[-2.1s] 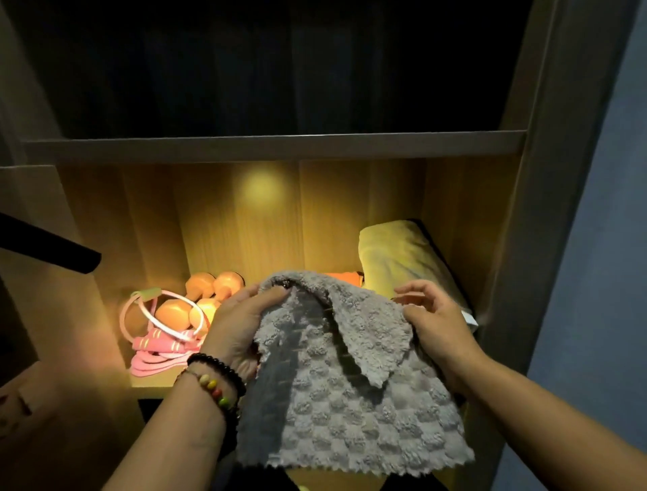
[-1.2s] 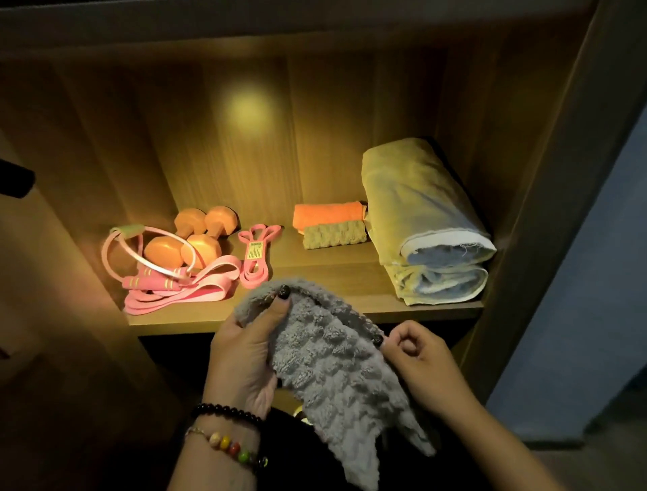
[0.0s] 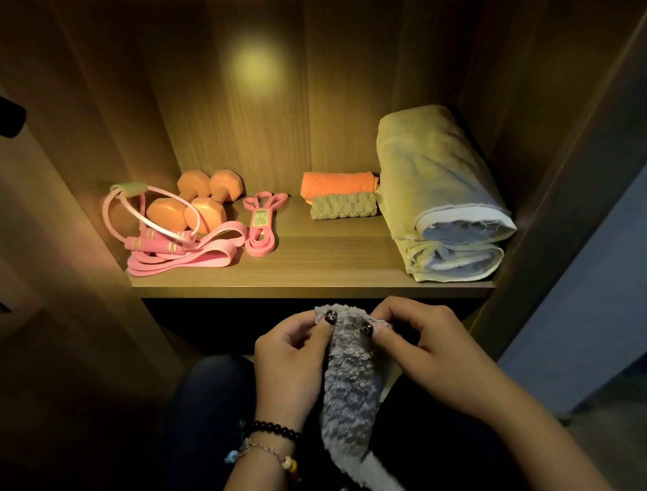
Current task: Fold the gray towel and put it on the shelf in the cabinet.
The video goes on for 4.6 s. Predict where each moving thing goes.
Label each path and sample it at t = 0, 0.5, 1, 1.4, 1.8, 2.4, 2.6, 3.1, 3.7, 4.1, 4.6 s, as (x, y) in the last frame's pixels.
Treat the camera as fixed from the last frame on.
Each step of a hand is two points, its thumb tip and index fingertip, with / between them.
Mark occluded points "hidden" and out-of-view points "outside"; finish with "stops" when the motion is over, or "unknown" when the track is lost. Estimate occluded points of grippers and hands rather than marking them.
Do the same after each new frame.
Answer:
gray textured towel: (352, 385) (362, 383) (360, 401) (361, 390) (356, 357) (333, 285) (312, 252) (300, 330) (310, 383) (302, 378) (299, 374)
left hand: (329, 321)/(339, 317) (344, 329)/(363, 319) (338, 337)/(356, 332) (336, 326)/(355, 325) (302, 299)/(317, 293) (283, 230)/(289, 222) (253, 199)/(257, 198) (257, 329)/(260, 319) (261, 416)/(264, 411) (263, 410)/(256, 397) (276, 429)/(288, 401)
right hand: (365, 325)/(367, 341) (368, 328)/(367, 331) (362, 349)/(353, 351) (378, 411)/(391, 391) (398, 348)/(378, 324) (378, 225)/(376, 195) (349, 186)/(348, 187) (345, 316)/(341, 313) (350, 407)/(355, 406) (342, 388)/(335, 393) (329, 416)/(314, 397)

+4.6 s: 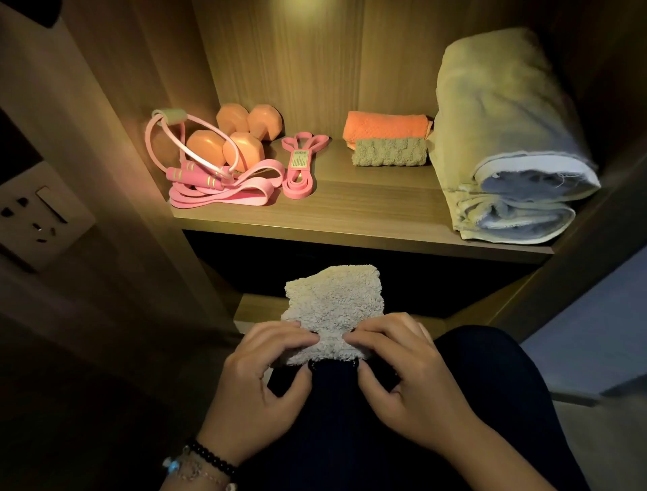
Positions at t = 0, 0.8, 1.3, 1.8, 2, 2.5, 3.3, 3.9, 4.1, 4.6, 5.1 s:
gray textured towel: (334, 314) (333, 326) (330, 321) (337, 319) (336, 322) (333, 316) (336, 315) (333, 306) (333, 305) (346, 327) (343, 314)
left hand: (308, 360)/(321, 337) (315, 346)/(301, 341) (301, 346)/(324, 350) (317, 345)/(320, 322) (322, 335)/(308, 326) (297, 335)/(310, 318) (310, 319)/(299, 326) (314, 336)/(312, 292) (310, 334)/(308, 288) (329, 326)/(310, 344) (328, 335)/(330, 304)
right hand: (360, 356)/(346, 337) (361, 343)/(359, 344) (372, 359)/(355, 337) (372, 327)/(359, 332) (366, 328)/(363, 334) (365, 350)/(350, 325) (364, 320)/(369, 325) (367, 338)/(354, 304) (365, 336)/(355, 298) (372, 330)/(371, 321) (366, 302)/(364, 291)

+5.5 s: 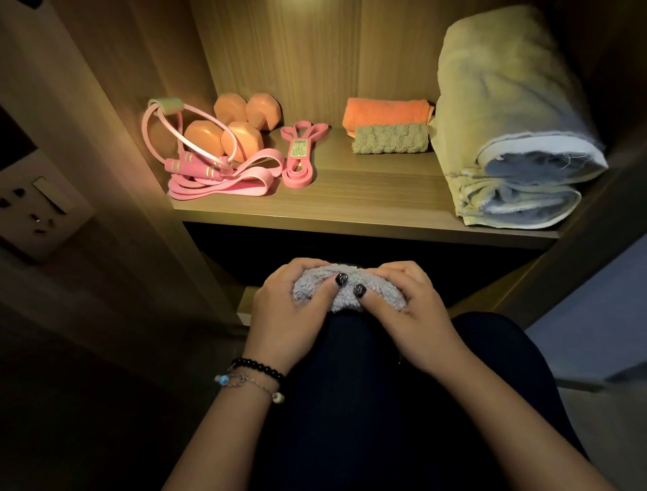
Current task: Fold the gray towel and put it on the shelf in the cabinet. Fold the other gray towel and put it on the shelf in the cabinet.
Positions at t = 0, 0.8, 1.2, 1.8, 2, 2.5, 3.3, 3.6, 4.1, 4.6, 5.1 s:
gray textured towel: (349, 288) (382, 250) (392, 195) (386, 157) (383, 152) (385, 149) (394, 149) stops
left hand: (335, 278)/(332, 267) (367, 240)/(354, 238) (378, 194)/(366, 188) (366, 171)/(359, 154) (366, 164)/(359, 150) (365, 163)/(359, 138) (376, 201)/(362, 172) (383, 211)/(368, 168) (439, 224)/(428, 151) outside outside
right hand: (357, 290)/(355, 275) (396, 254)/(410, 250) (409, 215)/(417, 191) (419, 180)/(409, 159) (420, 169)/(408, 146) (404, 173)/(403, 146) (401, 203)/(411, 173) (411, 218)/(426, 175) (488, 244)/(527, 170) outside outside

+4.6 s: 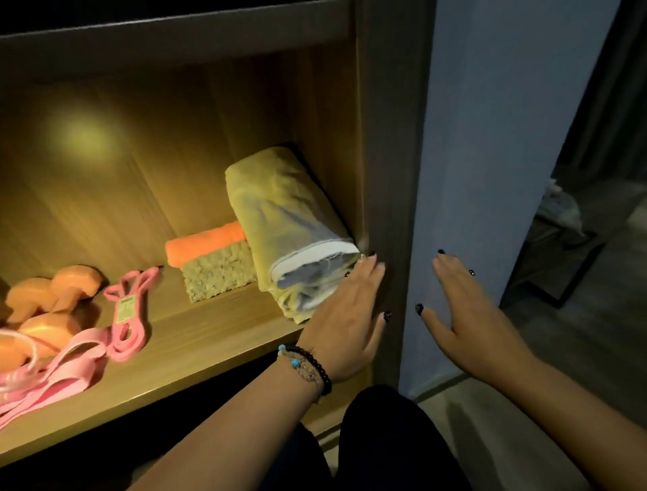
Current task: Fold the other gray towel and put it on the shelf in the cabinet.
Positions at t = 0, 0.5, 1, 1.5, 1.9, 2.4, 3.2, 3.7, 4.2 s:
gray textured towel: (559, 208) (559, 208) (559, 208) (559, 208) (559, 208) (559, 208) (559, 208) (507, 183) (574, 149)
left hand: (388, 310)/(382, 256) (479, 232)/(487, 191) (545, 95)/(544, 59) (609, 77)/(591, 51) outside/(626, 76) outside/(619, 101) (578, 148)/(539, 138) (549, 183)/(526, 192) (551, 138)/(559, 132)
right hand: (419, 306)/(437, 253) (501, 264)/(530, 220) (605, 128)/outside outside outside outside outside/(631, 125) (618, 168)/(596, 167) (625, 132)/(604, 137)

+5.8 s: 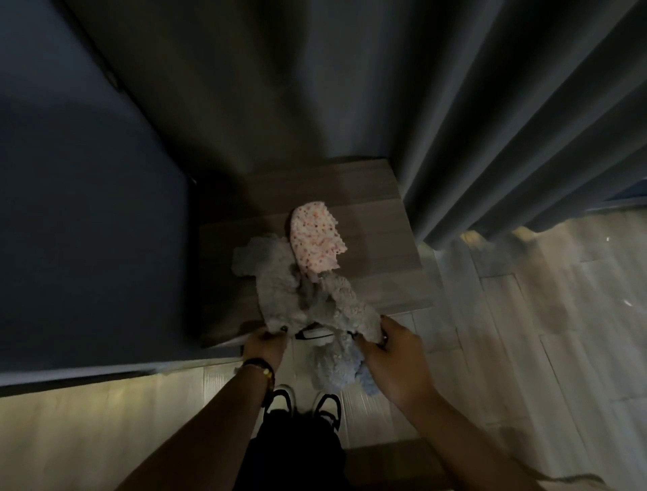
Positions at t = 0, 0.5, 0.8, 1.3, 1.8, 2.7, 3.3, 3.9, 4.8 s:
gray textured towel: (273, 278) (234, 252) (156, 267) outside outside hidden hidden hidden outside
crumpled gray towel: (344, 329) (366, 290) (361, 323) (264, 411) (95, 455) outside outside outside outside
left hand: (283, 328)/(287, 335) (247, 232)/(247, 234) (168, 283)/(157, 327) outside unknown
right hand: (361, 334)/(363, 344) (373, 286)/(381, 302) (283, 326)/(258, 226) outside outside unknown

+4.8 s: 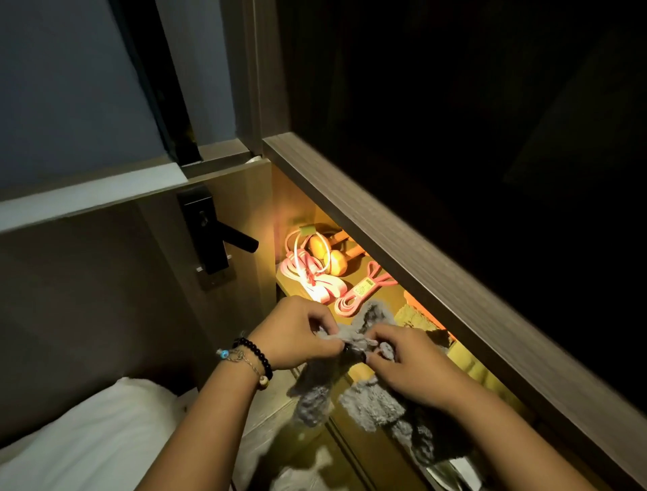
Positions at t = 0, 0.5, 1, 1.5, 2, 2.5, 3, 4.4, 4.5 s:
gray textured towel: (329, 364) (345, 325) (357, 315) (339, 357) (282, 421) (316, 405) (300, 378) (267, 406) (267, 406)
crumpled gray towel: (394, 417) (409, 380) (390, 375) (360, 413) (303, 490) (351, 472) (304, 456) (279, 471) (277, 469)
left hand: (344, 343)/(339, 342) (339, 298)/(335, 290) (346, 298)/(341, 287) (337, 333)/(335, 328) (296, 378)/(305, 366) (328, 348)/(331, 344) (283, 365)/(284, 362) (247, 398)/(251, 404) (244, 401)/(253, 407)
right hand: (360, 351)/(356, 348) (389, 319)/(384, 318) (385, 324)/(388, 322) (370, 370)/(367, 376) (330, 440)/(324, 439) (363, 395)/(371, 402) (321, 414)/(316, 416) (268, 441)/(269, 428) (265, 445)/(270, 428)

